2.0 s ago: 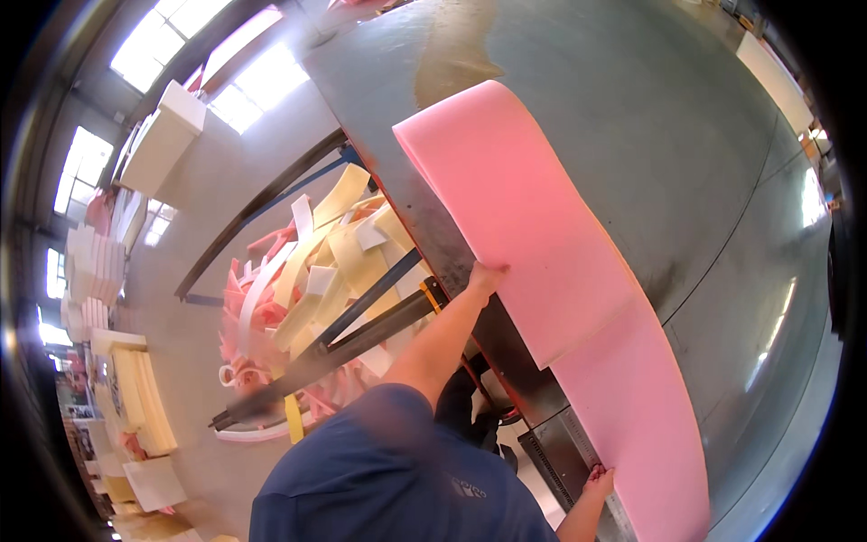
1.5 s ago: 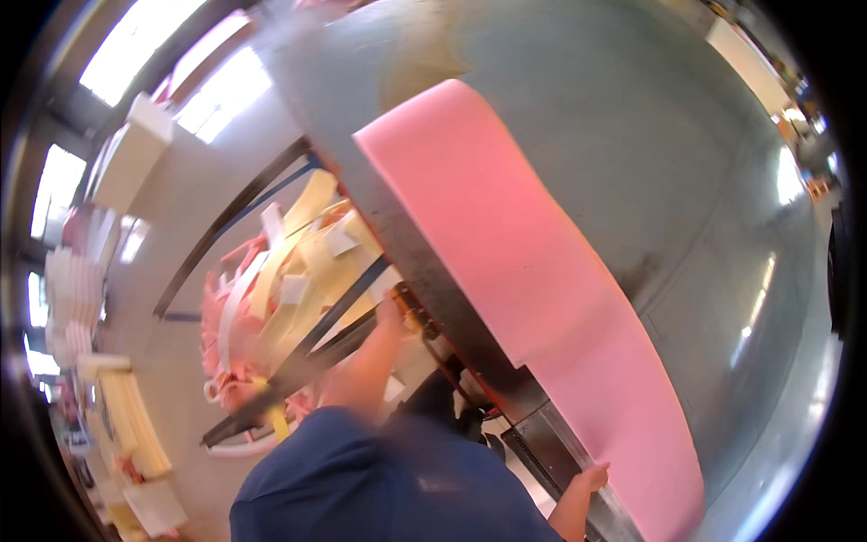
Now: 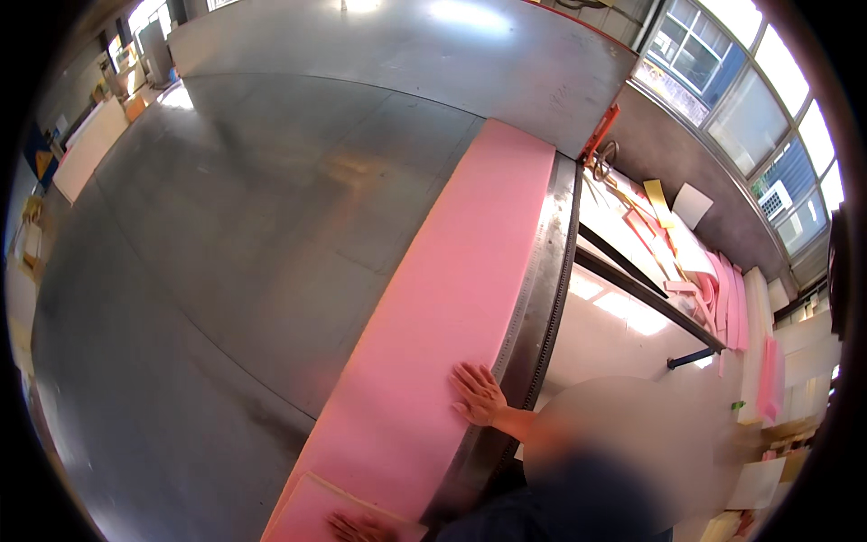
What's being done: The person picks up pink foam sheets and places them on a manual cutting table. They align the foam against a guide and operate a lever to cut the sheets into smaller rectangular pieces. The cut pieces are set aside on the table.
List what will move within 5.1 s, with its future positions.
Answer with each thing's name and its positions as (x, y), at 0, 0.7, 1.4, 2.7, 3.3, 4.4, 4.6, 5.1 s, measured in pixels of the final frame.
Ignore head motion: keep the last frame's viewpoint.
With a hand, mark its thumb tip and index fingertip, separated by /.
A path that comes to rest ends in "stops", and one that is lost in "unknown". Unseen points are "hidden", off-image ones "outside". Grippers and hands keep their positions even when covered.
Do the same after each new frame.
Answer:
long pink foam sheet: (413, 352) (366, 341) (366, 377) (353, 375) (327, 353) (334, 362) (363, 383) (421, 417)
sliding metal cutting table: (230, 244) (281, 264) (288, 329) (292, 346) (267, 338) (262, 317) (285, 350) (361, 398)
left hand: (365, 518)/(344, 515) (334, 426)/(313, 420) (376, 443)/(357, 441) (362, 439)/(345, 442) (325, 426)/(307, 429) (387, 491)/(381, 493) (422, 511)/(417, 514) (469, 536)/(460, 541)

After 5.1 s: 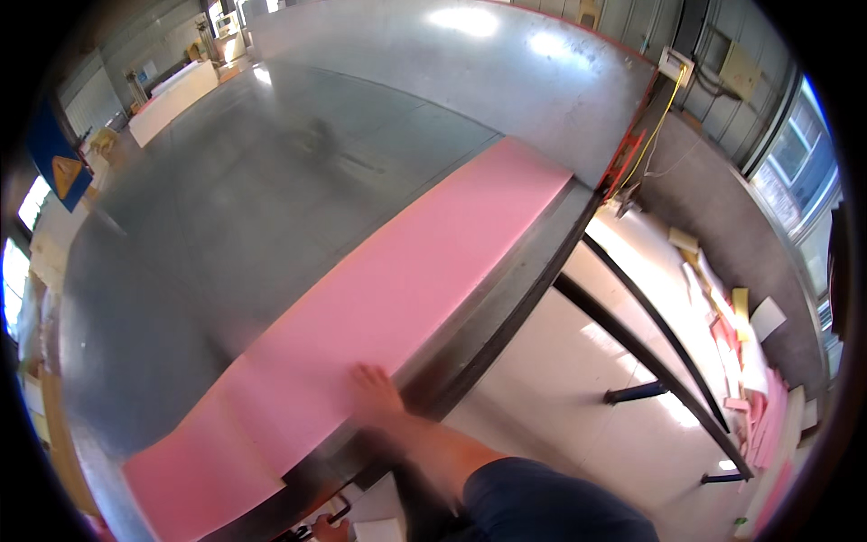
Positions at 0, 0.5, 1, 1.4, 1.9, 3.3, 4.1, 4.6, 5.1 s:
long pink foam sheet: (332, 346) (420, 383) (365, 484) outside outside (430, 492) (495, 409) (577, 395) (599, 379)
pink foam strip: hidden hidden (519, 311) (509, 268) (330, 405) (242, 445) stops
sliding metal cutting table: (230, 210) (326, 268) (387, 404) stops
left hand: (337, 520)/(326, 521) (346, 533)/(345, 528) (361, 526)/(351, 524) outside outside (431, 533)/(430, 523) (447, 449)/(453, 447) unknown
right hand: (353, 399)/(352, 373) (425, 454)/(420, 431) (541, 337)/(541, 339) (535, 271)/(524, 267) (297, 454)/(283, 449) (546, 453)/(540, 434) (525, 418)/(518, 406) (590, 379)/(585, 370) (616, 343)/(626, 327)

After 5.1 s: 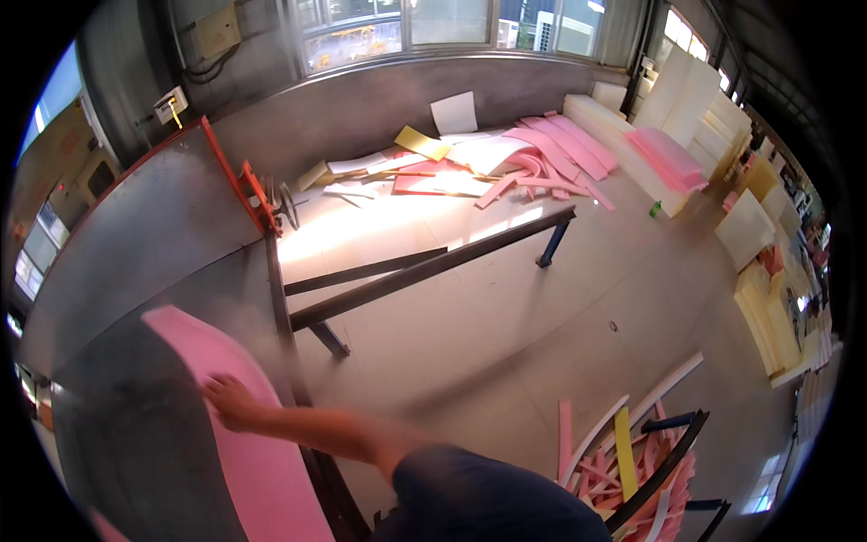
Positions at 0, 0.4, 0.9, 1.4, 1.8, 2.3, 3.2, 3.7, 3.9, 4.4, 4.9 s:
long pink foam sheet: (257, 454) (236, 489) outside hidden outside (298, 541) (245, 387) (164, 532) (157, 532) (145, 520) outside
right hand: (221, 411)/(205, 390) (263, 539)/(248, 517) outside unknown

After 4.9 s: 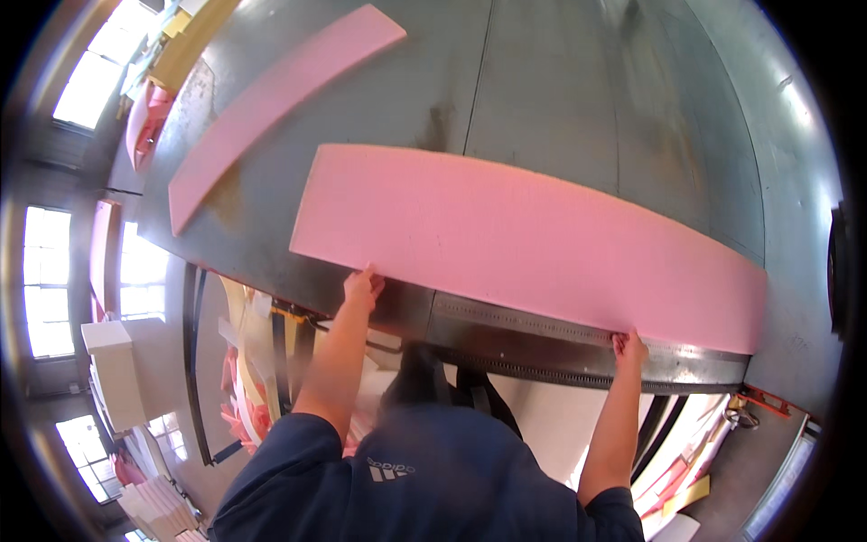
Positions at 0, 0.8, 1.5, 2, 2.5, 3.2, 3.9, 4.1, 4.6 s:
long pink foam sheet: (528, 244) (524, 244) (525, 246) (514, 238) (503, 238) (573, 292) (656, 289) (619, 237) (580, 154)
sliding metal cutting table: (501, 75) (501, 75) (501, 75) (501, 75) (501, 75) (501, 75) (501, 75) (637, 127) (573, 53)
left hand: (371, 265)/(369, 269) (374, 271)/(373, 275) (372, 270)/(371, 274) (366, 271)/(368, 276) (347, 272)/(326, 273) (437, 217)/(426, 207) (445, 313)/(435, 303) (494, 240)/(489, 225) (493, 169)/(489, 153)
right hand: (634, 327)/(626, 332) (632, 330)/(627, 331) (630, 328)/(627, 329) (629, 318)/(623, 321) (571, 303)/(590, 290) (578, 387)/(604, 392) (624, 329)/(641, 314) (608, 261)/(621, 253) (584, 181)/(598, 172)

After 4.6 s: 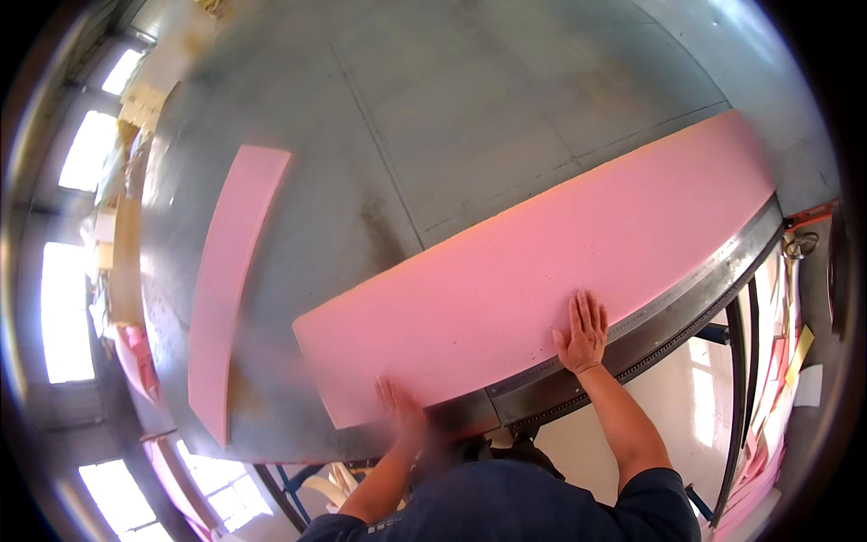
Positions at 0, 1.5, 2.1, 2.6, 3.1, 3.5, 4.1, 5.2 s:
long pink foam sheet: (528, 278) (515, 270) (515, 266) (518, 270) (512, 272) (525, 263) (549, 264) (683, 433)
sliding metal cutting table: (393, 115) (400, 179) (411, 200) (421, 193) (448, 211) (380, 240) (114, 313) outside
left hand: (414, 396)/(393, 379) (389, 410)/(366, 398) (368, 400)/(349, 388) (364, 401)/(343, 389) (389, 418)/(365, 406) (405, 423)/(376, 410) (422, 421)/(392, 408) (332, 537)/(317, 528)
right hand: (559, 329)/(575, 296) (564, 331)/(583, 297) (557, 326)/(577, 290) (552, 333)/(575, 294) (560, 348)/(580, 311) (567, 351)/(585, 315) (581, 349)/(597, 314) outside/(543, 530)

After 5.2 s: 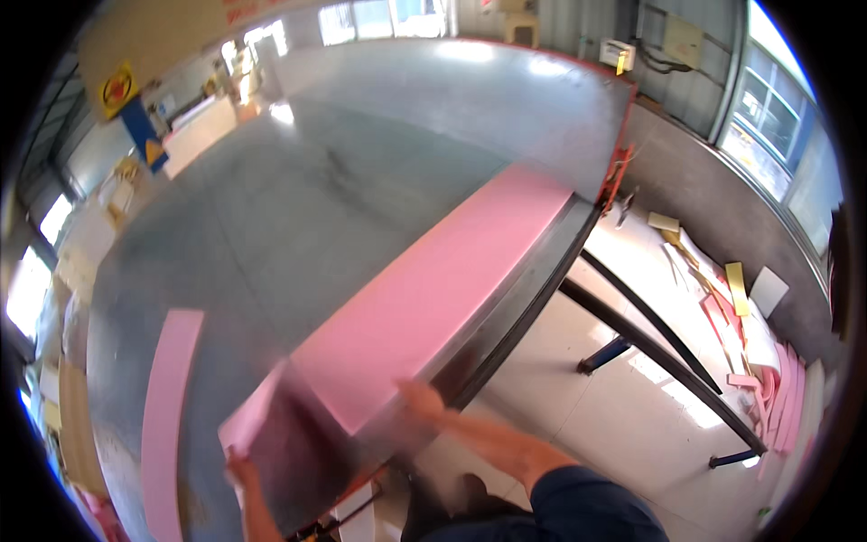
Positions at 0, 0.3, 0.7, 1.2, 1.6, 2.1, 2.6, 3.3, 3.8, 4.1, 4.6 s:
long pink foam sheet: (427, 291) (427, 291) (427, 291) (427, 291) (427, 291) (427, 291) (427, 291) (512, 348) (434, 363) (446, 349) (445, 312)
small pink foam offcut: (253, 411) (268, 424) (531, 430) (665, 480) (618, 476) (618, 476) (618, 476) (618, 476) hidden hidden hidden
sliding metal cutting table: (257, 224) (257, 224) (257, 224) (257, 224) (257, 224) (296, 322) (314, 294) (304, 283) stops
left hand: (239, 460)/(227, 447) (256, 443)/(245, 429) (508, 516)/(503, 494) (466, 540)/(455, 537) outside/(468, 540) outside outside (418, 467)/(411, 471) (505, 485)/(503, 481) (539, 454)/(536, 449) (513, 431)/(501, 427)
right hand: (388, 413)/(390, 383) (396, 510)/(399, 465) (588, 501)/(597, 488) (666, 514)/(668, 510) (673, 539)/(675, 538) (655, 506)/(660, 498) (591, 437)/(595, 427) (550, 356)/(553, 357) (491, 386)/(490, 375) (529, 406)/(528, 398) (541, 342)/(535, 327)

